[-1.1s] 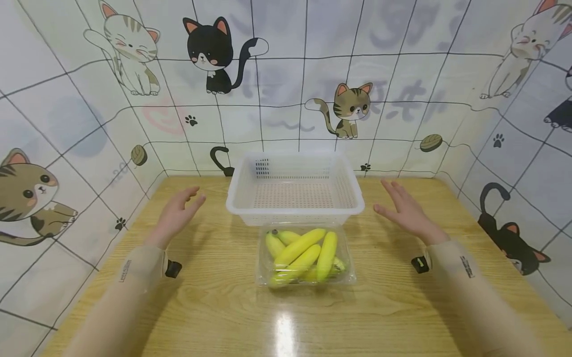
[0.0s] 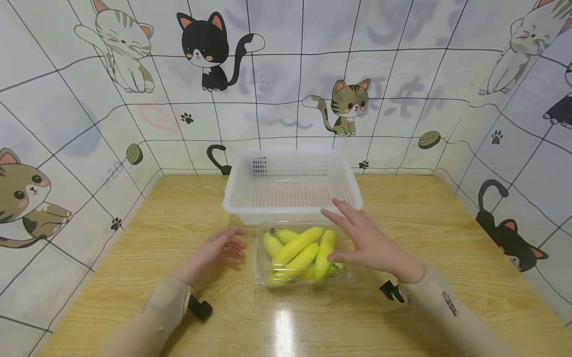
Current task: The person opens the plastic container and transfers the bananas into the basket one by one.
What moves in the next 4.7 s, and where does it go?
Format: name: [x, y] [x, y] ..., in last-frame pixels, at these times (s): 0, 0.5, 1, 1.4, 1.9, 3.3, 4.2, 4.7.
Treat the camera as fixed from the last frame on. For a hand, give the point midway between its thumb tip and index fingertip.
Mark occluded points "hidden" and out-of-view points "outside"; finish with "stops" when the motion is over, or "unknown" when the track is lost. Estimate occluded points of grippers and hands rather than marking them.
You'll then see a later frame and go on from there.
left hand: [244, 232] [256, 234] [259, 238] [260, 241] stops
right hand: [329, 235] [298, 256] [283, 266] [282, 267] [281, 265] [280, 263] unknown

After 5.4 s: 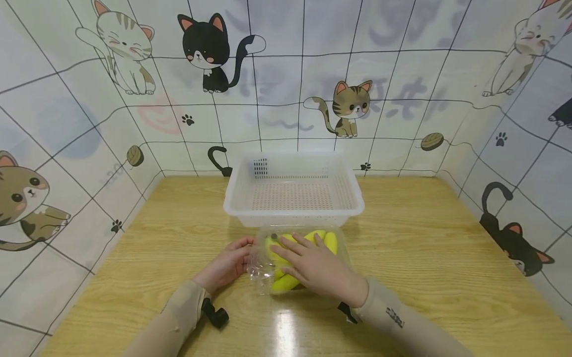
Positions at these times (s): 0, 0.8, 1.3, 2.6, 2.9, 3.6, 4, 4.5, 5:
clear plastic clamshell container: [301, 259] [303, 260] [304, 259] [305, 258] [306, 258] [306, 258] [303, 259] [299, 266] [295, 269]
right hand: [280, 258] [280, 274] [287, 269] [321, 251] [330, 248] [331, 249] [328, 246] [332, 231] [343, 222]

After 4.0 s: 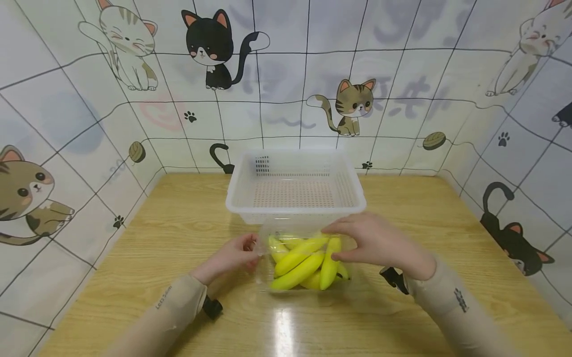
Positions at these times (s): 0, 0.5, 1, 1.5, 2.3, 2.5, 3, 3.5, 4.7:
clear plastic clamshell container: [306, 257] [301, 264] [298, 268] [300, 271] [314, 275] [316, 275] [318, 276] [316, 279] [312, 278]
left hand: [265, 253] [264, 249] [266, 248] [270, 243] [279, 235] [281, 234] [286, 232] [284, 231] [244, 251]
right hand: [331, 244] [335, 230] [346, 221] [360, 219] [387, 255] [388, 259] [389, 269] [389, 278] [385, 282]

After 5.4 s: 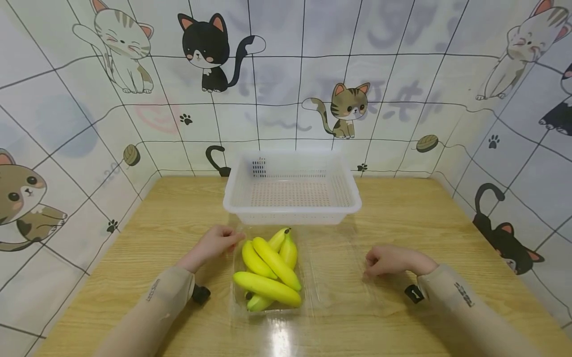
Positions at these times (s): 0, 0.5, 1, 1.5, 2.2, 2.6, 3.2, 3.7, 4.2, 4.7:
right hand: [374, 275] [370, 269] [362, 249] [333, 241] [293, 249] [286, 252] [279, 258] [276, 261] stops

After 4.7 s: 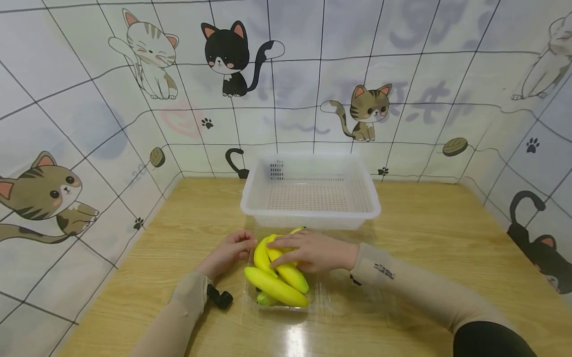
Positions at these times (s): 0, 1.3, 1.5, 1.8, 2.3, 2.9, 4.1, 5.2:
yellow banana: [286, 267] [298, 256] [300, 255] [305, 251] [303, 262] [294, 263] [295, 261] [293, 252]
right hand: [288, 264] [299, 250] [301, 248] [307, 242] [305, 251] [298, 251] [297, 246] [296, 237]

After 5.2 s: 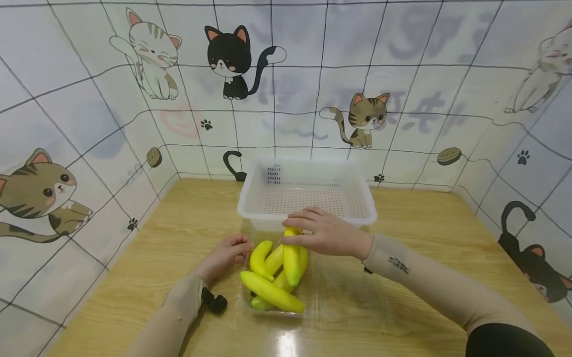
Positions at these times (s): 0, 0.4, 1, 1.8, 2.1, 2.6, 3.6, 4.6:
yellow banana: [291, 256] [291, 252] [291, 238] [289, 220] [289, 212] [289, 204] [281, 188] [269, 185]
right hand: [295, 240] [294, 236] [295, 223] [293, 209] [295, 202] [294, 194] [286, 182] [275, 180]

